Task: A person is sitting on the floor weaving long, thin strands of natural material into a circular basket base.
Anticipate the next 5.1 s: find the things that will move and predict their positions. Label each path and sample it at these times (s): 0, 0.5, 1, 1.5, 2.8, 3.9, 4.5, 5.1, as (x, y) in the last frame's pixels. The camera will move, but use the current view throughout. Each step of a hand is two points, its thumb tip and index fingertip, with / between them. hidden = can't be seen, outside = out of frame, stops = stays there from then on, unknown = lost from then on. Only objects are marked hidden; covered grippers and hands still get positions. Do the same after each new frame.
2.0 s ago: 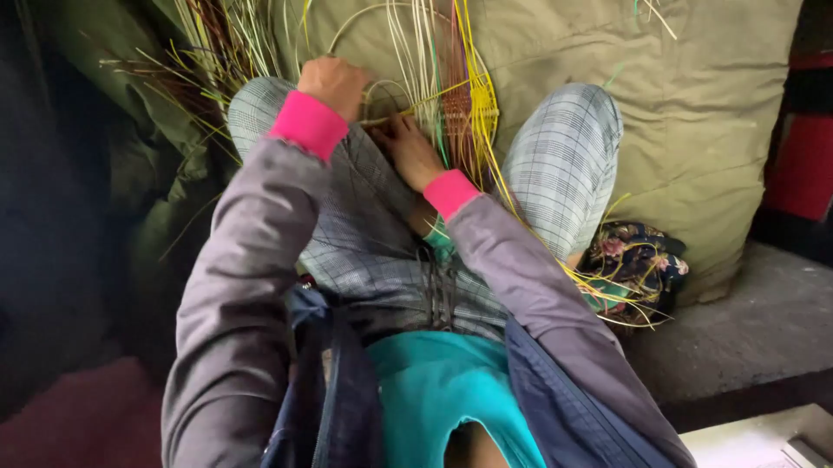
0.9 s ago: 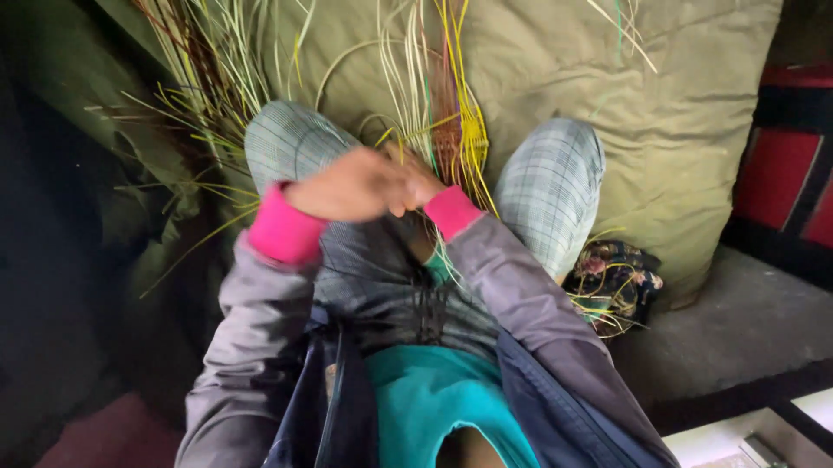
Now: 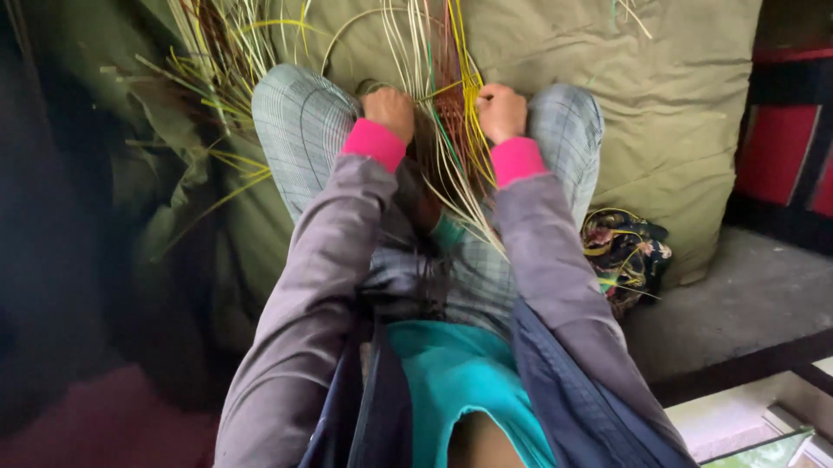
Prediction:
woven basket base with cream, brown and yellow strands: (440, 114) (425, 119) (423, 114) (420, 103) (413, 125) (419, 117) stops
left hand: (397, 111)/(394, 113) (376, 86)/(372, 90) (371, 112)/(353, 102) (367, 113)/(360, 106) (379, 106)/(379, 100) (380, 84)/(380, 89) (383, 105)/(375, 91) (383, 96)/(382, 92)
right hand: (481, 103)/(480, 97) (472, 123)/(470, 121) (474, 107)/(473, 98) (393, 96)/(391, 99) (417, 99)/(405, 89) (395, 131)/(388, 122) (404, 126)/(409, 127) (406, 105)/(412, 104)

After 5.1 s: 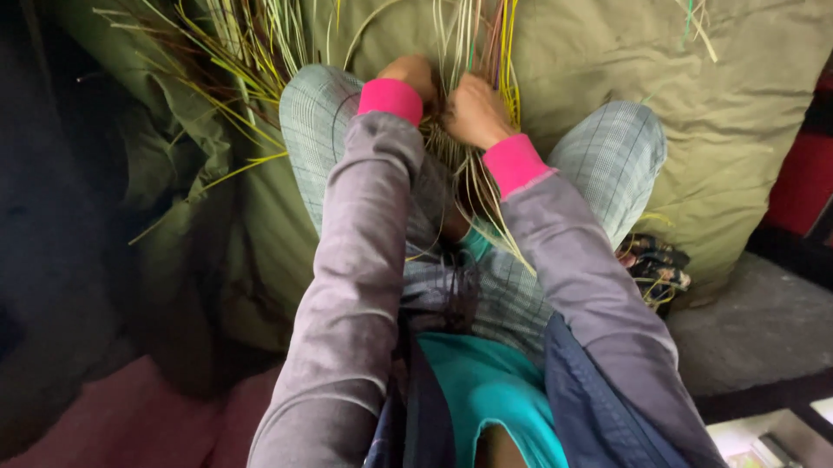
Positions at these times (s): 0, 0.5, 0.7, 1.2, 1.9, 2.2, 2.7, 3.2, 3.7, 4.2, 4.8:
left hand: (424, 99)/(422, 94) (430, 102)/(431, 99) (431, 114)/(427, 105) (428, 110)/(428, 99) (422, 98)/(424, 101) (422, 105)/(422, 100) (420, 108)/(420, 98) (425, 109)/(426, 111) (425, 105)/(428, 109) (427, 104)/(421, 93) (436, 115)/(424, 92)
right hand: (452, 113)/(458, 111) (438, 61)/(437, 61) (443, 26)/(435, 24) (449, 92)/(444, 82) (443, 110)/(435, 103) (448, 125)/(464, 120) (449, 83)/(438, 84) (457, 96)/(451, 103) (446, 98)/(440, 89) (453, 117)/(460, 118) (440, 42)/(438, 48)

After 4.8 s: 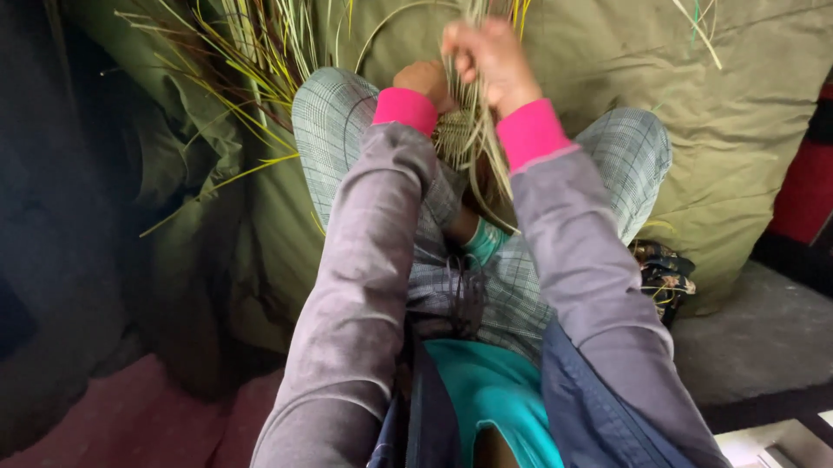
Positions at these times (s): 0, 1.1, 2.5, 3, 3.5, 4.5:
right hand: (456, 37)/(454, 44) (455, 97)/(455, 93) (474, 104)/(469, 104) (469, 79)/(470, 78) (467, 122)/(481, 116) (477, 65)/(473, 77)

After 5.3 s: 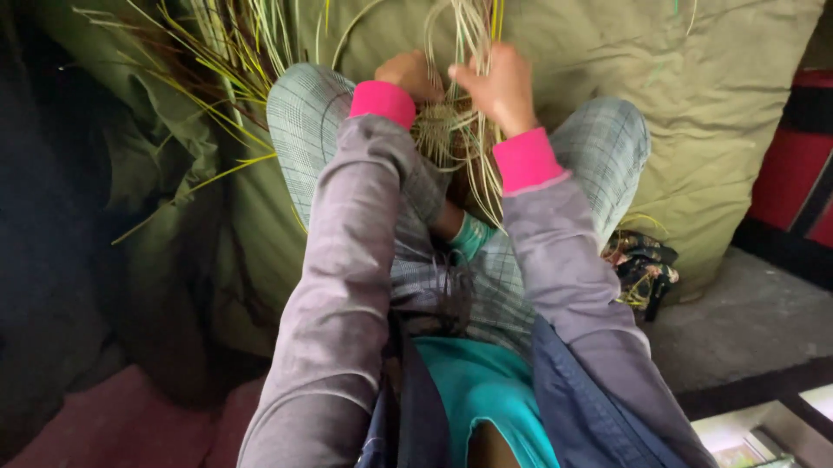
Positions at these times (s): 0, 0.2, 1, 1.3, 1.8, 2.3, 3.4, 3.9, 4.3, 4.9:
left hand: (434, 101)/(418, 79) (437, 98)/(422, 75) (437, 92)/(424, 77) (432, 102)/(421, 84) (434, 101)/(425, 90) (433, 103)/(422, 89) (427, 88)/(424, 84) (436, 98)/(421, 82) (448, 105)/(434, 88) (450, 95)/(432, 86)
right hand: (458, 74)/(475, 73) (453, 82)/(452, 82) (459, 120)/(470, 107) (462, 118)/(455, 112) (466, 127)/(472, 115) (469, 117)/(457, 111) (456, 114)/(459, 108) (495, 69)/(490, 79) (476, 58)/(470, 61) (463, 90)/(464, 87)

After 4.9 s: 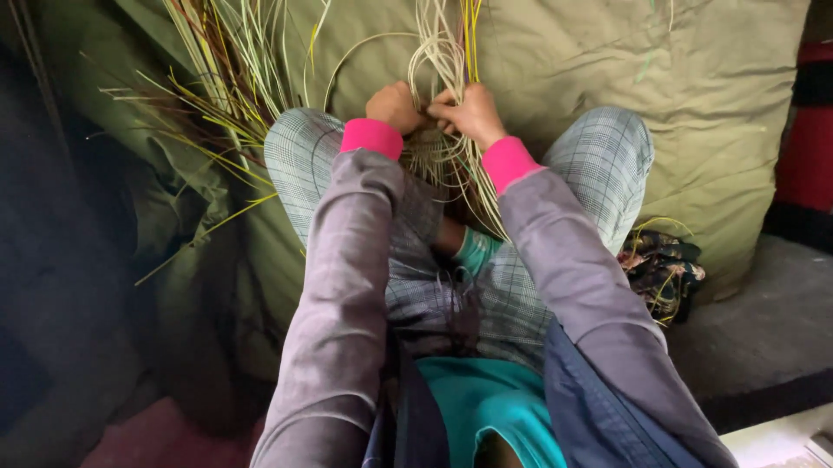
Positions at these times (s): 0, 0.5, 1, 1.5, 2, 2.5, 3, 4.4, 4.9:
right hand: (435, 113)/(435, 110) (457, 100)/(454, 95) (454, 127)/(451, 129) (445, 43)/(442, 35) (441, 111)/(444, 102) (448, 133)/(453, 129) (459, 136)/(451, 135) (447, 96)/(446, 93) (456, 93)/(455, 89)

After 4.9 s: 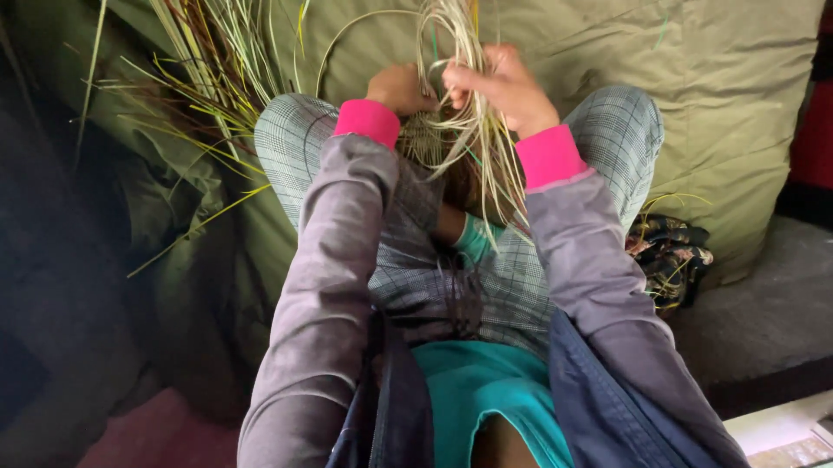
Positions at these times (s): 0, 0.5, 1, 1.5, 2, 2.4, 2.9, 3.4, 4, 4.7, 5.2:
left hand: (432, 111)/(409, 90) (426, 109)/(412, 96) (438, 111)/(414, 92) (429, 98)/(418, 88) (433, 109)/(418, 94) (444, 112)/(413, 92) (437, 108)/(427, 88) (440, 108)/(415, 86) (442, 106)/(420, 95) (442, 101)/(443, 89) (447, 100)/(442, 86)
right hand: (450, 78)/(449, 74) (449, 126)/(454, 120) (455, 54)/(447, 46) (438, 99)/(436, 91) (451, 133)/(463, 132) (460, 87)/(455, 92) (444, 92)/(442, 80) (462, 69)/(465, 63) (466, 108)/(462, 112) (471, 112)/(470, 109) (463, 110)/(461, 104)

